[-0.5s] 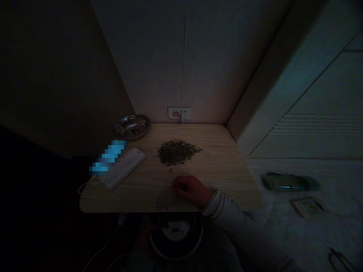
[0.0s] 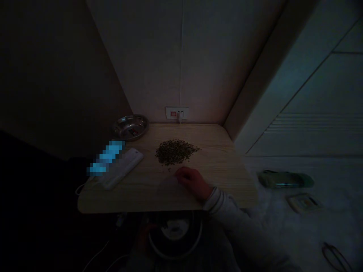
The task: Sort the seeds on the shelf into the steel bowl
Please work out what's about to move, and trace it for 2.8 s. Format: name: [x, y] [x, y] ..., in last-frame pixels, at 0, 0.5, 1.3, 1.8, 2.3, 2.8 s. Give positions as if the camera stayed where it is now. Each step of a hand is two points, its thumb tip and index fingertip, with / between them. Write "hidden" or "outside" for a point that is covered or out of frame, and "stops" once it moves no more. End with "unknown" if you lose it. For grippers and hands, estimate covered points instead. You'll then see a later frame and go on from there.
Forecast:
clear plastic scraper: [168, 184] [175, 164] [170, 165] [168, 168] [168, 169] [168, 173]
right hand: [179, 178]/[175, 178] [182, 162]/[180, 159] [182, 164]/[176, 157] [180, 168]/[175, 161] [180, 171]/[176, 167] [180, 175]/[176, 172]

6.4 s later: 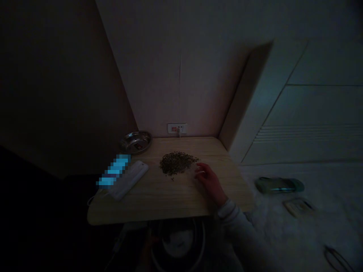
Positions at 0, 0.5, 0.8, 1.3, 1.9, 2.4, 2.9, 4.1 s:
clear plastic scraper: [191, 171] [179, 173] [179, 174] [178, 177] [176, 180] [176, 182] [176, 182] [175, 188]
right hand: [197, 176]/[195, 166] [189, 174]/[184, 168] [188, 175]/[184, 169] [188, 177]/[183, 171] [186, 180]/[181, 175] [186, 181]/[181, 177] [186, 181]/[181, 177] [184, 186]/[179, 183]

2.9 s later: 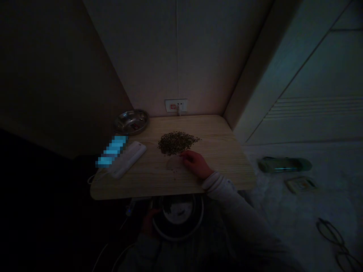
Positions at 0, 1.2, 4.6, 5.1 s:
clear plastic scraper: [174, 162] [173, 167] [188, 168] [188, 168]
right hand: [185, 160]/[179, 157] [183, 166]/[177, 163] [201, 168]/[197, 165] [200, 169]/[196, 165]

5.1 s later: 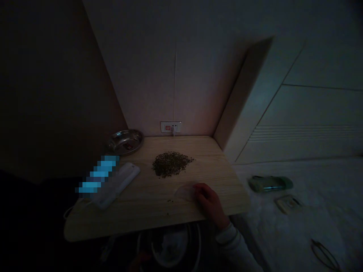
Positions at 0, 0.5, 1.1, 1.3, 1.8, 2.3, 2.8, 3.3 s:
clear plastic scraper: [184, 192] [184, 192] [184, 192] [184, 191] [181, 193] [177, 192] [176, 197] [175, 202]
right hand: [197, 192]/[193, 188] [197, 192]/[193, 189] [197, 192]/[193, 189] [197, 194]/[193, 188] [193, 196]/[189, 190] [188, 192]/[184, 188] [189, 196]/[183, 191] [187, 201]/[182, 195]

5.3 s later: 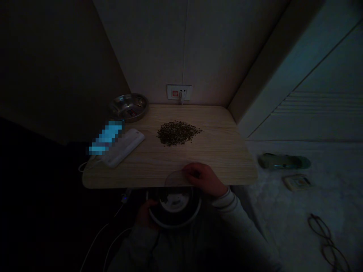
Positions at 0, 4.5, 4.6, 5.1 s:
clear plastic scraper: [175, 178] [178, 138] [177, 139] [178, 142]
right hand: [188, 177]/[182, 172] [187, 139]/[182, 134] stops

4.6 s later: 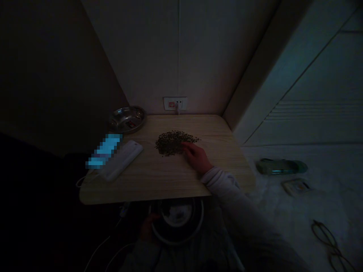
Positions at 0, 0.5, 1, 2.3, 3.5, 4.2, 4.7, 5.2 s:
clear plastic scraper: [175, 149] [176, 152] [174, 154] [181, 155] [189, 176] [181, 192] [182, 169] [171, 191]
left hand: [162, 215]/[163, 217] [162, 214]/[163, 212] [162, 215]/[164, 212] [161, 214]/[162, 213] [161, 211]/[161, 208] [161, 206]/[161, 203] [160, 208]/[161, 203] [158, 210]/[155, 207]
right hand: [185, 150]/[180, 144] [185, 151]/[180, 146] [184, 153]/[179, 149] [191, 155]/[185, 151] [203, 178]/[199, 173] [197, 192]/[190, 185] [194, 172]/[190, 166] [186, 190]/[178, 185]

